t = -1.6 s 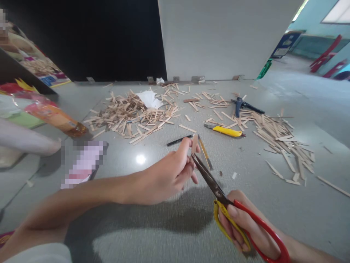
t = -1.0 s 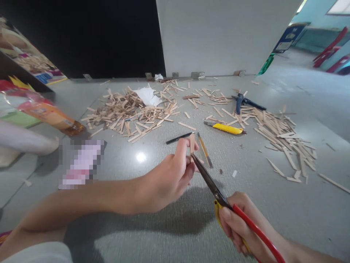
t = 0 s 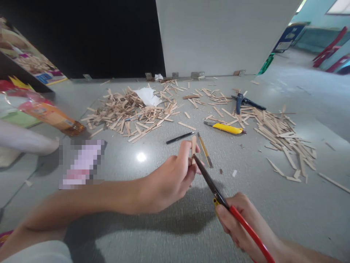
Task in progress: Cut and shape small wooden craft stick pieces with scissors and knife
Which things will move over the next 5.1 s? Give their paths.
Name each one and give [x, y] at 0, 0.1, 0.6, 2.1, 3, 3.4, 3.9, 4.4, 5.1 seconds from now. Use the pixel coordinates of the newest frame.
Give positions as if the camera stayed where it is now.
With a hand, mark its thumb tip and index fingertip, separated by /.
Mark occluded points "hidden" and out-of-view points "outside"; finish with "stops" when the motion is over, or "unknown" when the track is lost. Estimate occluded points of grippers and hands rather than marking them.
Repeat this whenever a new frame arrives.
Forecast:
red and yellow handled scissors: [223, 202] [223, 203] [224, 199] [228, 195] [222, 191] [220, 193] [220, 193] [229, 198] [227, 195]
small wooden craft stick: [194, 147] [194, 146] [195, 143] [203, 144] [199, 145] [199, 146] [195, 128] [204, 144] [204, 143]
left hand: [199, 169]/[198, 158] [199, 167]/[199, 158] [196, 158]/[199, 152] [191, 151]/[183, 165] [190, 149]/[189, 163] [188, 150]/[191, 160] [183, 137]/[193, 142] [190, 150]/[194, 163] [191, 151]/[200, 159]
right hand: [207, 207]/[234, 229] [208, 208]/[234, 231] [220, 200]/[236, 238] [230, 195]/[234, 237] [213, 187]/[229, 220] [205, 192]/[232, 210] [205, 198]/[233, 215] [230, 203]/[229, 232] [226, 192]/[236, 237]

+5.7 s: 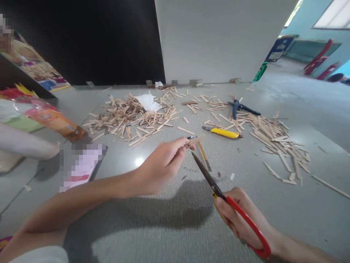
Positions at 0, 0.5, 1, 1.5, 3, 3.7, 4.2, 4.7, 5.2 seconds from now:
red and yellow handled scissors: [220, 195] [220, 196] [220, 195] [222, 199] [225, 205] [224, 205] [222, 202] [221, 200] [219, 198]
small wooden craft stick: [194, 142] [194, 141] [196, 144] [197, 150] [194, 151] [194, 154] [193, 148] stops
left hand: [186, 148]/[195, 154] [189, 142]/[178, 160] [185, 146]/[190, 154] [191, 150]/[186, 153] [192, 164]/[200, 140] [190, 165]/[205, 145] [197, 163]/[201, 152] [188, 161]/[194, 158] [194, 161]/[194, 154]
right hand: [210, 197]/[231, 225] [209, 202]/[233, 217] [212, 204]/[232, 219] [225, 215]/[224, 224] [223, 215]/[234, 229] [222, 206]/[229, 238] [216, 204]/[235, 241] [220, 202]/[234, 239] [217, 198]/[224, 229]

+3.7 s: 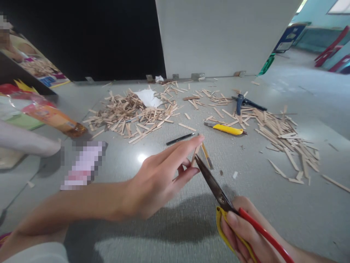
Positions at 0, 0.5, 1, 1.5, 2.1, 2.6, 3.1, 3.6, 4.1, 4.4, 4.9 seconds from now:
red and yellow handled scissors: [226, 206] [224, 204] [223, 201] [221, 198] [219, 202] [222, 202] [224, 197] [221, 199] [219, 199] [218, 201] [221, 202]
small wooden craft stick: [195, 153] [194, 146] [193, 147] [193, 144] [193, 148] [194, 148] [193, 150] [194, 144] stops
left hand: [191, 164]/[207, 144] [197, 162]/[202, 150] [188, 160]/[195, 157] [195, 159]/[195, 152] [196, 165]/[195, 154] [195, 165]/[198, 154] [188, 157]/[196, 153] [195, 158]/[196, 155] [196, 163]/[196, 159] [194, 167]/[196, 161] [197, 166]/[199, 160]
right hand: [224, 208]/[231, 239] [218, 207]/[238, 244] [222, 204]/[236, 241] [219, 200]/[226, 230] [213, 201]/[222, 236] [211, 201]/[231, 239] [216, 196]/[237, 241] [220, 201]/[226, 232] [215, 200]/[223, 228] [210, 199]/[221, 232] [207, 203]/[233, 237]

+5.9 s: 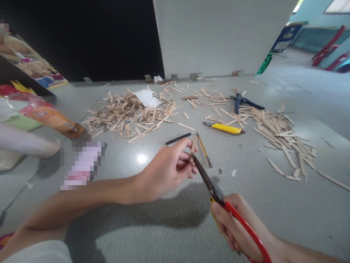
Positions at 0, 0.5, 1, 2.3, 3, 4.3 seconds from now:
left hand: [195, 165]/[194, 158] [190, 165]/[192, 159] [195, 158]/[193, 155] [198, 160]/[195, 152] [197, 163]/[195, 156] [195, 162]/[198, 159]
right hand: [211, 198]/[226, 233] [207, 197]/[228, 233] [217, 197]/[228, 226] [212, 195]/[222, 221] [212, 196]/[223, 229] [209, 197]/[231, 222]

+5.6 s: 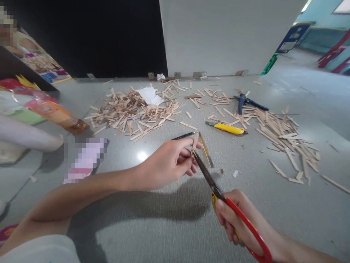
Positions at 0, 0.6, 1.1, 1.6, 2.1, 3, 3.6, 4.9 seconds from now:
red and yellow handled scissors: [218, 194] [220, 197] [224, 189] [227, 175] [235, 173] [223, 197] [222, 202] [224, 194]
small wooden craft stick: [195, 143] [196, 145] [194, 144] [196, 138] [197, 135] [197, 143] [197, 145] [195, 142]
left hand: [195, 162]/[204, 153] [194, 160]/[200, 159] [190, 153]/[197, 154] [190, 141]/[190, 155] [192, 146]/[197, 150] [198, 165]/[200, 147] [200, 169]/[201, 153] [198, 157]/[201, 146]
right hand: [214, 196]/[224, 223] [212, 197]/[233, 228] [223, 188]/[238, 230] [222, 174]/[228, 205] [229, 176]/[226, 196] [221, 201]/[225, 230] [219, 208]/[227, 237] [223, 198]/[230, 230]

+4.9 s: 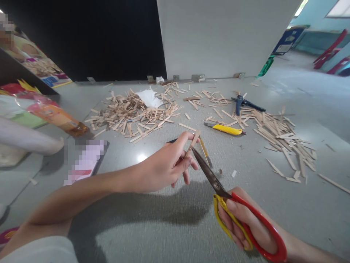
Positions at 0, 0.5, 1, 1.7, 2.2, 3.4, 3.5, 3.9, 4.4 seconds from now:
red and yellow handled scissors: [222, 194] [221, 193] [219, 193] [222, 196] [220, 196] [221, 183] [221, 181] [221, 178] [223, 193]
small wooden craft stick: [194, 142] [193, 144] [195, 144] [196, 147] [193, 150] [197, 142] [198, 141] [197, 137] [197, 141]
left hand: [196, 157]/[199, 147] [194, 159]/[198, 149] [194, 162]/[198, 152] [194, 164]/[199, 156] [183, 165]/[191, 160] [192, 143]/[173, 155] [192, 141]/[175, 155] [186, 140]/[185, 155] [193, 151]/[200, 145]
right hand: [221, 197]/[229, 229] [217, 197]/[227, 229] [211, 193]/[226, 230] [211, 196]/[233, 238] [207, 199]/[235, 239] [215, 183]/[223, 215] [214, 180]/[223, 212] [221, 183]/[220, 208] [223, 196]/[222, 228]

